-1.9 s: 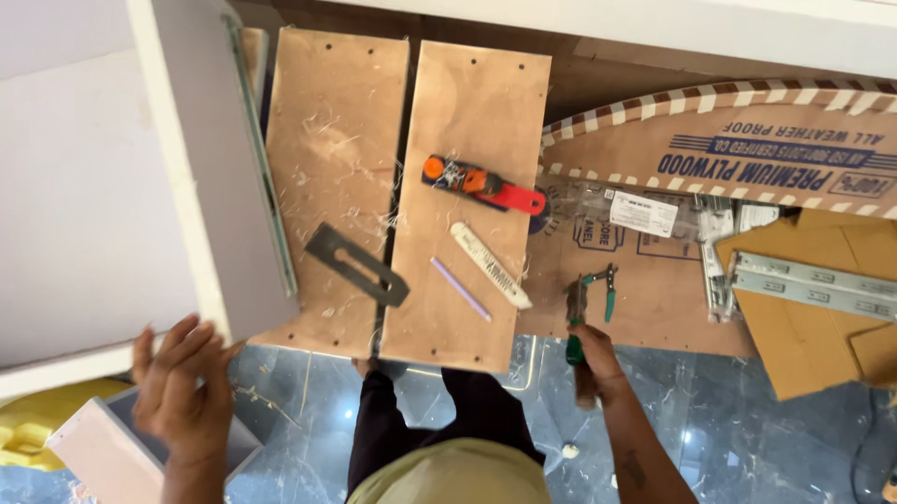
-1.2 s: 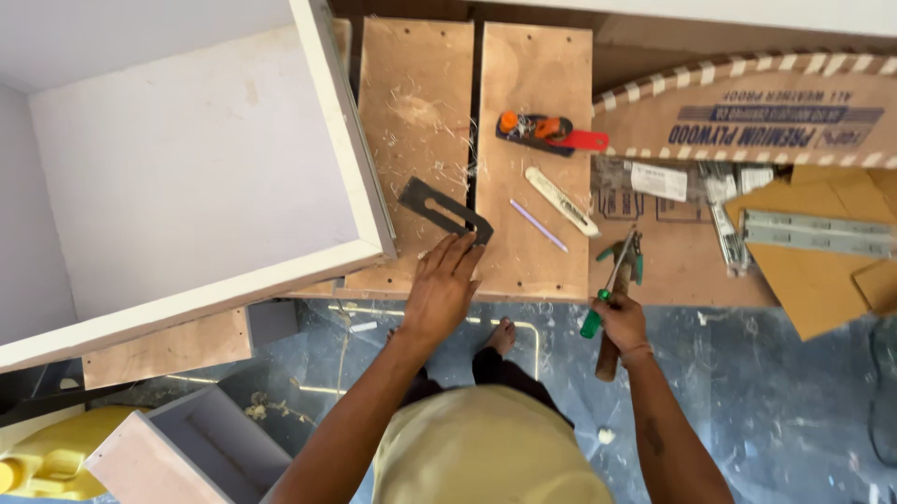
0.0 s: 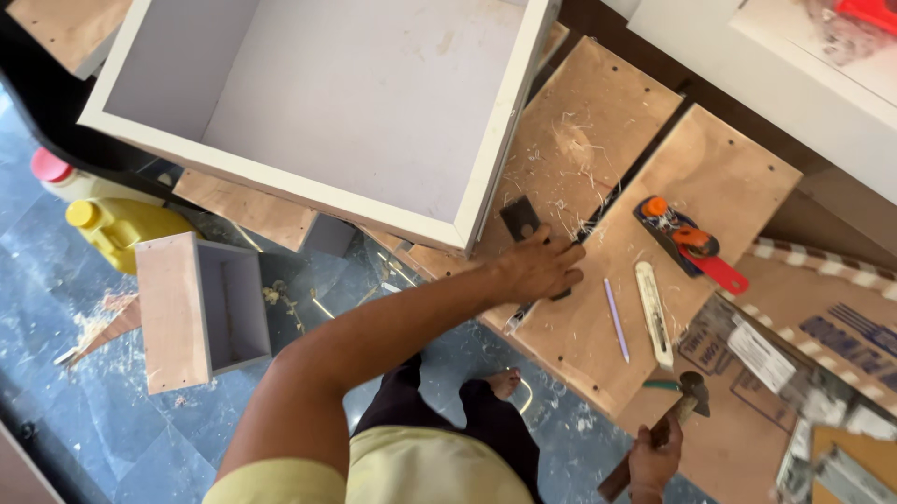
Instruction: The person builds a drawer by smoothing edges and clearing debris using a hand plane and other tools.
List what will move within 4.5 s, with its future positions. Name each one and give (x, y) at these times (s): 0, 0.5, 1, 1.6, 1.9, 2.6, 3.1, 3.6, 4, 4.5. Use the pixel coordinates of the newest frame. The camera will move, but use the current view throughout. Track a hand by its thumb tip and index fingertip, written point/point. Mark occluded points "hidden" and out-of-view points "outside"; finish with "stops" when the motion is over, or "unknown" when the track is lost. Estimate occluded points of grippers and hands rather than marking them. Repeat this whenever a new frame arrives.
dark slotted plane blade: (533, 238) (536, 270) (462, 168) (475, 195) (470, 180) (469, 192) (491, 193) (495, 197) (500, 172) (525, 179)
wooden-handled hammer: (656, 434) (610, 492) (583, 445) (585, 448) (583, 448) (592, 440) (610, 445) (621, 460) (673, 465) (650, 458)
left hand: (552, 285)/(569, 274) (572, 254)/(586, 234) (498, 134)/(510, 134) (525, 244)/(535, 118) (516, 206)/(494, 114) (524, 214)/(488, 121) (532, 224)/(522, 130) (535, 229)/(525, 128) (541, 204)/(519, 104) (556, 221)/(551, 120)
right hand: (640, 424)/(668, 408) (585, 487)/(623, 485) (567, 461)/(601, 450) (565, 457)/(599, 445) (568, 456)/(600, 442) (580, 445)/(611, 427) (590, 449)/(620, 428) (608, 483)/(636, 453) (657, 501)/(692, 468) (634, 487)/(667, 451)

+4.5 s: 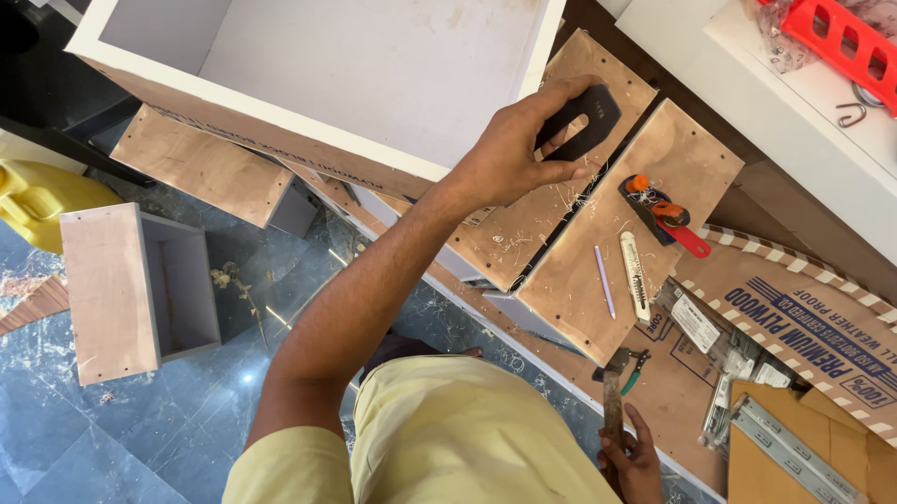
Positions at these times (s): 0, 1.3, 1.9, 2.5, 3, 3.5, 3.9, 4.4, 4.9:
dark slotted plane blade: (576, 126) (565, 122) (563, 117) (565, 123) (565, 126) (513, 94) (577, 255) (524, 234) (483, 199)
wooden-handled hammer: (614, 413) (770, 216) (747, 182) (720, 200) (730, 195) (704, 227) (625, 288) (607, 261) (604, 255)
left hand: (585, 174)/(595, 78) (579, 170)/(589, 84) (582, 173)/(595, 88) (582, 174)/(591, 88) (578, 180)/(597, 89) (554, 116)/(522, 29) (562, 305)/(574, 246) (516, 260)/(523, 224) (508, 243)/(501, 222)
right hand: (602, 440)/(627, 406) (726, 202)/(779, 164) (719, 123)/(727, 115) (671, 155)/(694, 128) (680, 158)/(707, 155) (665, 189)/(675, 176) (587, 263)/(593, 237) (565, 233)/(579, 213) (584, 245)/(602, 223)

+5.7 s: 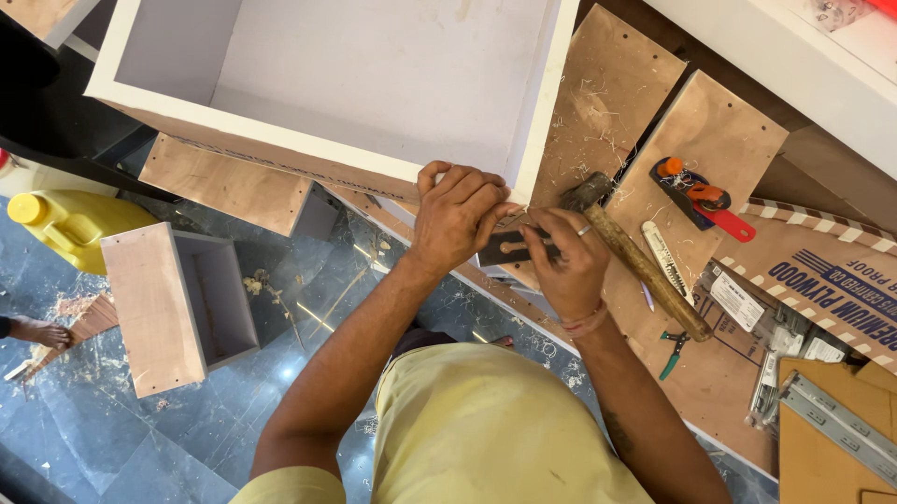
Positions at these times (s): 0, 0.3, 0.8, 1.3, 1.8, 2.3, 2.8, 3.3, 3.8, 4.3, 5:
white wooden drawer: (336, 87) (336, 87) (336, 87) (336, 87) (336, 87) (336, 87) (336, 87) (336, 87) (336, 87) (336, 87) (330, 22)
left hand: (512, 203)/(502, 199) (510, 205)/(500, 197) (505, 204)/(499, 197) (504, 204)/(499, 199) (506, 206)/(504, 193) (498, 208)/(505, 201) (494, 215)/(520, 205) (492, 217)/(520, 203) (496, 226)/(527, 215) (499, 220)/(531, 205) (545, 213)/(505, 136)
right hand: (526, 225)/(533, 213) (527, 215)/(531, 210) (523, 210)/(531, 211) (530, 209)/(531, 205) (542, 197)/(544, 197) (649, 121)/(647, 133) (608, 224)/(615, 227) (590, 243)/(593, 230) (578, 263)/(580, 252) (584, 269)/(584, 263) (538, 274)/(537, 271)

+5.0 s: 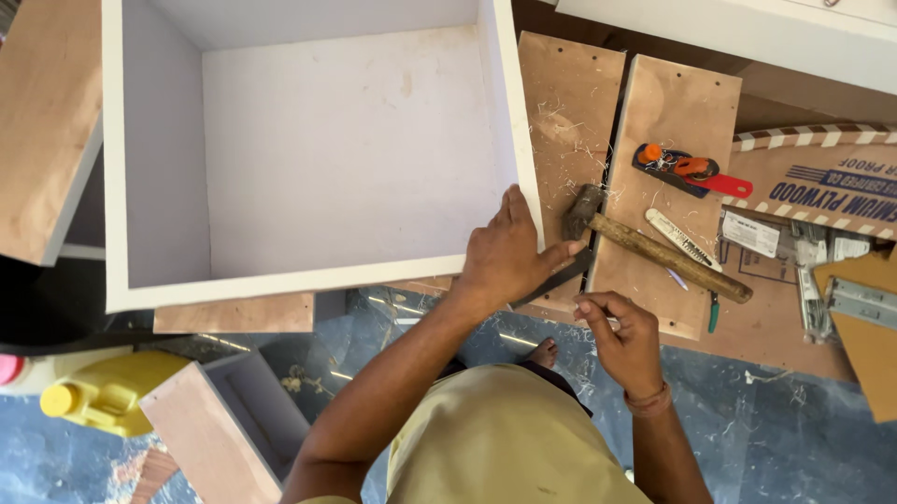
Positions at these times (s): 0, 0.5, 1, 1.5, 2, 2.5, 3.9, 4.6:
white wooden drawer: (320, 147) (329, 141) (351, 142) (349, 131) (333, 157) (317, 150) (298, 127) (334, 137)
dark slotted plane blade: (556, 276) (556, 276) (556, 276) (556, 276) (556, 276) (533, 296) (516, 167) (500, 84)
wooden-handled hammer: (653, 249) (653, 249) (669, 253) (759, 173) (726, 126) (734, 137) stops
left hand: (574, 250)/(508, 189) (567, 209)/(518, 142) (546, 234)/(531, 199) (546, 226)/(534, 196) (531, 221)/(528, 206) (448, 290)/(435, 266) (415, 68)/(408, 14) (433, 6)/outside
right hand: (584, 304)/(581, 300) (693, 303)/(688, 288) (622, 252)/(627, 225) (712, 167)/(721, 142) (701, 131)/(707, 109) (554, 297)/(540, 278) (533, 191)/(551, 150) (521, 119)/(521, 80)

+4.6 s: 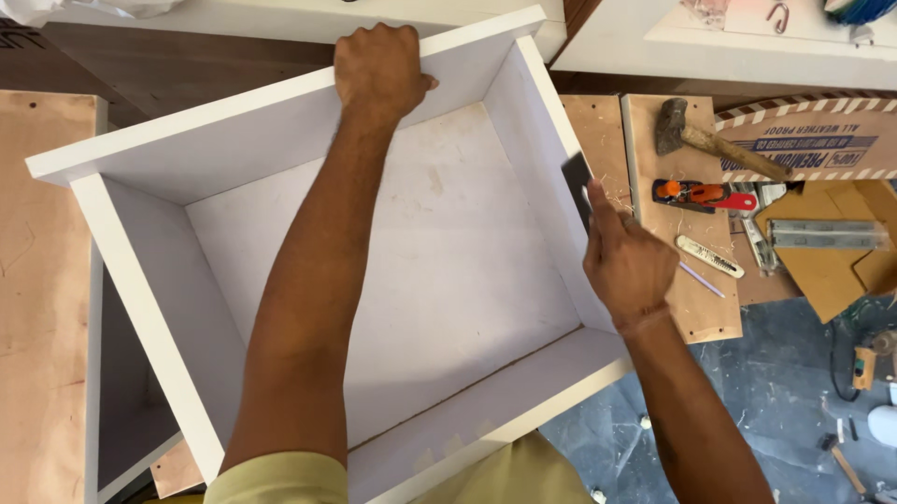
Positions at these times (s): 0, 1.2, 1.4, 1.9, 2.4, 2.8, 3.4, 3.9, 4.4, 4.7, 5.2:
white wooden drawer: (350, 259) (337, 262) (340, 264) (342, 261) (333, 262) (335, 267) (336, 269) (340, 275) (342, 286) (344, 288) (351, 288)
dark slotted plane blade: (582, 196) (575, 228) (571, 215) (575, 211) (560, 200) (559, 205) (550, 196) (529, 169) (526, 165) (559, 231) (528, 176)
left hand: (433, 89)/(397, 72) (427, 85)/(399, 72) (429, 84)/(401, 70) (429, 83)/(400, 66) (416, 89)/(388, 76) (418, 92)/(392, 76) (415, 90)/(389, 79) (416, 92)/(388, 76) (409, 89)/(384, 81) stops
right hand: (595, 218)/(594, 184) (602, 248)/(600, 212) (602, 236)/(597, 204) (603, 235)/(597, 201) (590, 218)/(583, 184) (588, 222)/(583, 189) (578, 215)/(572, 181) (561, 189)/(554, 156) (558, 184)/(552, 153) (588, 242)/(586, 206) (558, 188)/(552, 154)

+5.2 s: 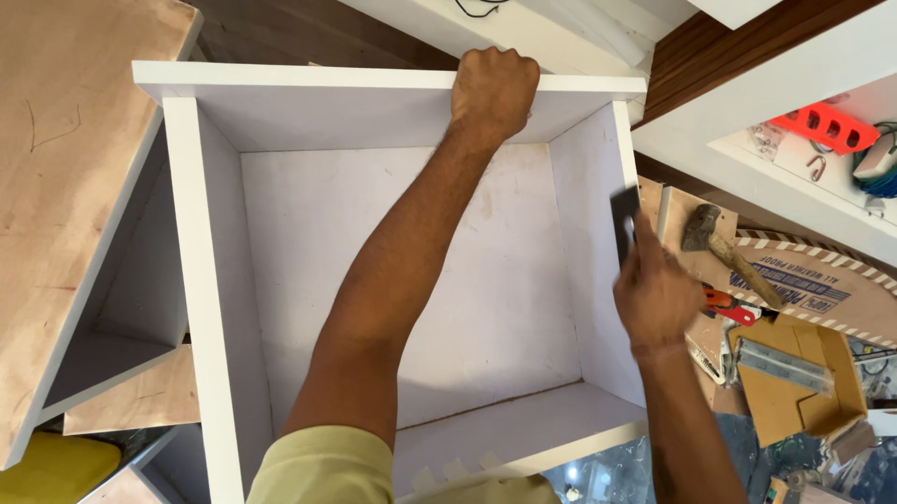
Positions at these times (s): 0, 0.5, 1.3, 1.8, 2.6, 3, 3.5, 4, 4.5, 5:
white wooden drawer: (406, 277) (398, 276) (393, 255) (416, 252) (433, 259) (433, 261) (434, 261) (433, 256) (426, 254) (426, 253)
dark slotted plane blade: (625, 227) (630, 242) (640, 234) (650, 225) (650, 209) (656, 213) (652, 212) (635, 192) (635, 187) (630, 178)
left hand: (517, 108)/(504, 98) (517, 110)/(504, 99) (528, 116)/(510, 98) stops
right hand: (635, 244)/(640, 213) (643, 265)/(648, 235) (654, 259)/(661, 230) (655, 251)/(668, 219) (659, 245)/(667, 207) (664, 247)/(678, 213) (659, 241)/(671, 211) (648, 222)/(651, 192) (639, 220)/(649, 187) (640, 206)/(647, 179)

